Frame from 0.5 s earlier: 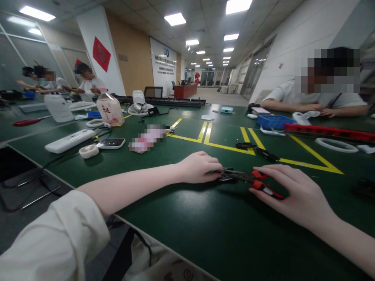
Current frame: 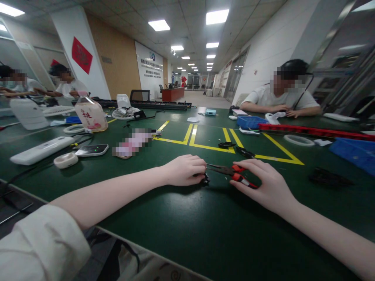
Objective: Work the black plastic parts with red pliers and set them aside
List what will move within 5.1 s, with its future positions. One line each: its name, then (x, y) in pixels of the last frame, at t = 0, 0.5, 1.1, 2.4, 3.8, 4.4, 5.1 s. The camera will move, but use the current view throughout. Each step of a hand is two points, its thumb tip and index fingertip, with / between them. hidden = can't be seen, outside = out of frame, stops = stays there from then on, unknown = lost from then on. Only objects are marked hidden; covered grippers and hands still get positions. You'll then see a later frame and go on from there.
red-handled needle-nose pliers: (236, 173) (232, 175) (232, 177) (230, 181) (231, 179) (231, 182) (231, 185)
left hand: (203, 176)/(202, 176) (207, 181)/(199, 176) (206, 186)/(198, 175) (205, 190)/(198, 178) (209, 184)/(198, 176) (206, 190)/(200, 179) (205, 193)/(200, 180)
right hand: (234, 180)/(233, 165) (233, 182)/(232, 167) (232, 185)/(231, 169) (230, 189)/(230, 173) (231, 187)/(231, 172) (231, 189)/(230, 174) (231, 194)/(229, 180)

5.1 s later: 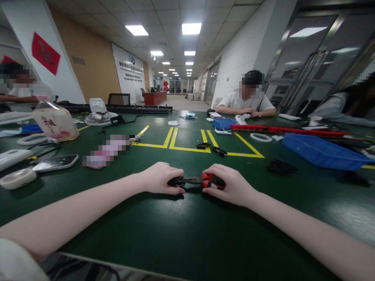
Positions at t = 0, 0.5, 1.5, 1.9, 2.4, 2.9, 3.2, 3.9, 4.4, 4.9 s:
red-handled needle-nose pliers: (205, 181) (205, 182) (205, 179) (207, 176) (211, 171) (212, 171) (211, 170) (215, 171) (215, 164) (216, 163)
black plastic part: (177, 183) (177, 182) (178, 180) (179, 177) (181, 177) (183, 181) (182, 177) (191, 176) stops
left hand: (183, 192)/(179, 181) (184, 190)/(178, 180) (183, 185)/(186, 178) (184, 181)/(190, 176) (184, 177)/(189, 178) (184, 179)/(189, 178) (184, 178)/(190, 177) (182, 175)/(188, 175) (181, 171)/(187, 174) (180, 170)/(188, 173)
right hand: (205, 189)/(204, 177) (204, 191)/(203, 179) (202, 189)/(204, 175) (206, 185)/(206, 170) (210, 176)/(211, 168) (210, 177)/(211, 169) (210, 176)/(210, 169) (221, 180)/(221, 164) (224, 169)/(225, 147) (219, 162)/(229, 150)

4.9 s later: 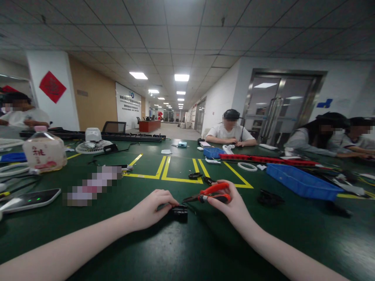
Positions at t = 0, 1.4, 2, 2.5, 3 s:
red-handled needle-nose pliers: (205, 196) (198, 200) stops
left hand: (170, 204)/(178, 207) (175, 215)/(175, 209) stops
right hand: (207, 195)/(216, 182) (204, 200)/(210, 188) (204, 198)/(210, 189) (203, 200)/(209, 189) (203, 201)/(210, 188)

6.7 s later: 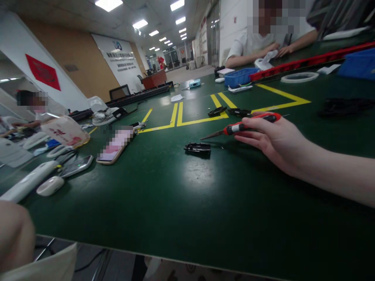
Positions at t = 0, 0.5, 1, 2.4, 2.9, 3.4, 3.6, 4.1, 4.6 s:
red-handled needle-nose pliers: (236, 128) (235, 126) (226, 128) (222, 136) (222, 138) (223, 139) (225, 139) (222, 146) (222, 145)
right hand: (243, 119)/(248, 114) (235, 124)/(246, 108) (226, 125)/(241, 110) (223, 142)/(223, 132) unknown

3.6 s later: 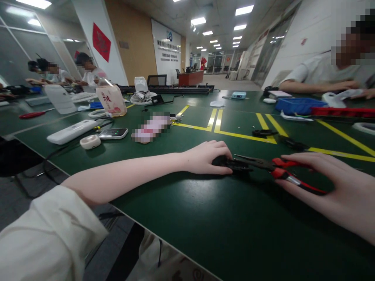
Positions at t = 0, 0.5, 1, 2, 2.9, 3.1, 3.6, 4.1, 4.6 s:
red-handled needle-nose pliers: (278, 169) (271, 174) (275, 174) (273, 175) (272, 175) (272, 175) (273, 177) (274, 178) (272, 180)
black plastic part: (231, 164) (232, 168) (232, 168) (232, 169) (231, 169) (231, 170) stops
left hand: (229, 172)/(229, 161) (230, 174)/(237, 166) (230, 175)/(239, 165) (232, 176)/(237, 165) (232, 177)/(238, 168) (231, 177)/(239, 167) (231, 178)/(238, 168) stops
right hand: (281, 180)/(282, 159) (276, 185)/(276, 164) (278, 185)/(277, 166) (276, 187)/(275, 168) (277, 188)/(275, 168) (277, 188)/(275, 169) (278, 189)/(275, 171) stops

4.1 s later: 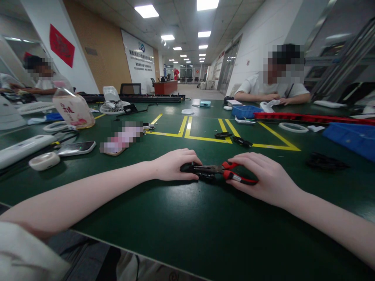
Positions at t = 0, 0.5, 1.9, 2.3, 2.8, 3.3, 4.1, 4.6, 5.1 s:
left hand: (198, 178)/(201, 167) (198, 178)/(202, 168) (198, 180)/(198, 168) (198, 184)/(189, 172) stops

